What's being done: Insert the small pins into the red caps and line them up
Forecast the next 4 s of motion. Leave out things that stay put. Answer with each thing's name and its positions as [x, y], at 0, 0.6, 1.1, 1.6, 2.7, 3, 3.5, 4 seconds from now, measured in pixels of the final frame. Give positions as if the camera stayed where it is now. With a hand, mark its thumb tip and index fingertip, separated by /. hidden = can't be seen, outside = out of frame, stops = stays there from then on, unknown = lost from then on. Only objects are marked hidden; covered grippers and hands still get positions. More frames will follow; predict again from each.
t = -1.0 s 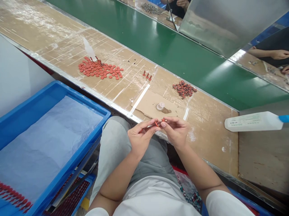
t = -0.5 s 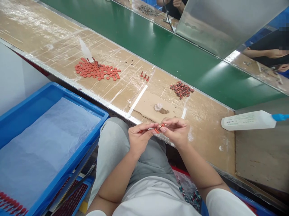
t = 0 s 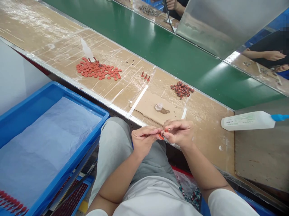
red pin and cap assembly: [164, 131] [161, 116] [153, 78] hidden [150, 81] stops
round red cap: [160, 137] [143, 129] [132, 123] [131, 123] [146, 124] [153, 126] [156, 126] [148, 118]
left hand: [160, 137]/[156, 133] [143, 120]/[149, 118] [128, 114]/[138, 111] [127, 114]/[137, 110] [138, 117]/[143, 112] [154, 128]/[155, 120] [155, 129]/[155, 120] [148, 120]/[146, 115]
right hand: [162, 135]/[166, 131] [162, 116]/[163, 112] [151, 80]/[152, 78] unknown

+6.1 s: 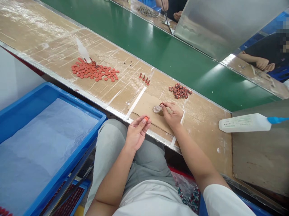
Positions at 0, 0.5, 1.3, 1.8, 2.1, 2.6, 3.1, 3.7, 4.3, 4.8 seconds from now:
round red cap: [146, 119] [146, 118] [149, 119] [150, 120] [150, 121] [149, 121] [149, 121] [149, 121] [151, 122] [154, 125]
small red and black pin: [161, 104] [162, 104] [162, 113] [156, 120] [155, 119] [154, 120] [154, 120] [154, 120] [156, 122] [159, 124]
left hand: [145, 120]/[145, 116] [146, 120]/[145, 116] [149, 121]/[148, 116] [149, 122]/[149, 118] [150, 123]/[149, 118] [149, 123]/[148, 118] [149, 123]/[148, 118] [149, 123]/[147, 118] [152, 125]/[149, 120] [155, 128]/[152, 123]
right hand: [162, 106]/[161, 103] [163, 105]/[163, 103] [163, 113]/[164, 109] [156, 123]/[159, 118] [156, 124]/[159, 119] [155, 124]/[157, 120] [154, 125]/[156, 120] [153, 124]/[156, 120] [155, 124]/[157, 122] [157, 128]/[161, 124]

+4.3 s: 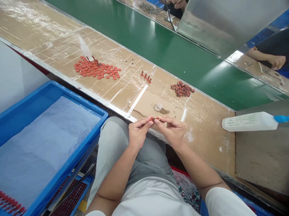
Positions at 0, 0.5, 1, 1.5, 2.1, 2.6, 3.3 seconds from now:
round red cap: [152, 119] [155, 122] [155, 124] [155, 123] [158, 129] [158, 129] [154, 123]
small red and black pin: [157, 119] [160, 121] [161, 123] [161, 122] [164, 126] [164, 127] [160, 123]
left hand: [153, 123]/[150, 117] [156, 125]/[153, 120] [156, 128]/[153, 121] [157, 128]/[153, 121] [157, 131]/[154, 125] [157, 132]/[154, 126] [155, 127]/[150, 123]
right hand: [156, 121]/[158, 119] [158, 125]/[162, 121] [159, 127]/[163, 123] [160, 126]/[164, 121] [161, 130]/[164, 121] [161, 131]/[165, 125] [158, 126]/[162, 122]

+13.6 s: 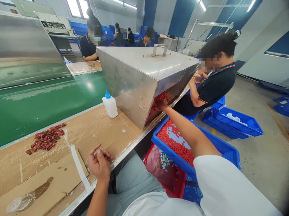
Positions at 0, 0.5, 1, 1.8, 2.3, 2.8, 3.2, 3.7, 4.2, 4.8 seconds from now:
handful of red caps: [156, 106] [121, 161] [81, 199] outside outside outside outside outside outside outside
small red and black pin: hidden hidden hidden hidden hidden hidden hidden hidden [25, 158] [20, 175]
left hand: [100, 151]/[100, 146] [102, 161]/[113, 153] [61, 209]/[69, 196] outside outside outside outside outside outside outside
right hand: [152, 101]/[153, 100] [120, 157]/[123, 161] outside outside outside outside outside [25, 154]/[31, 152] [21, 161]/[22, 157] [18, 180]/[19, 175]

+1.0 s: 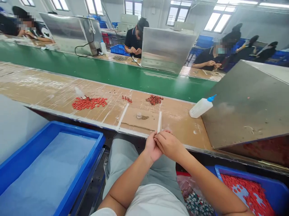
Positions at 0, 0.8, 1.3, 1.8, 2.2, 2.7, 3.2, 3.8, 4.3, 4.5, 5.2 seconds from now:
handful of red caps: [171, 138] [129, 125] [130, 127] [137, 125] [138, 126] [131, 127] [128, 126] [128, 127] stops
round red cap: hidden hidden hidden [142, 115] [141, 117] [132, 118] stops
small red and black pin: hidden hidden hidden hidden hidden hidden [147, 101] [144, 106] [141, 110] stops
left hand: [161, 132]/[167, 131] [123, 117]/[132, 111] [127, 118]/[134, 114] [137, 116]/[140, 113] [140, 118]/[141, 115] [130, 119]/[131, 116] stops
right hand: [156, 140]/[156, 141] [134, 124]/[128, 119] [134, 125]/[130, 122] [142, 117]/[140, 112] [142, 121]/[140, 115] [146, 100]/[147, 100] [145, 101]/[146, 100] [144, 107]/[143, 105] [142, 110]/[142, 108] [142, 111]/[142, 109] [141, 112]/[141, 111]

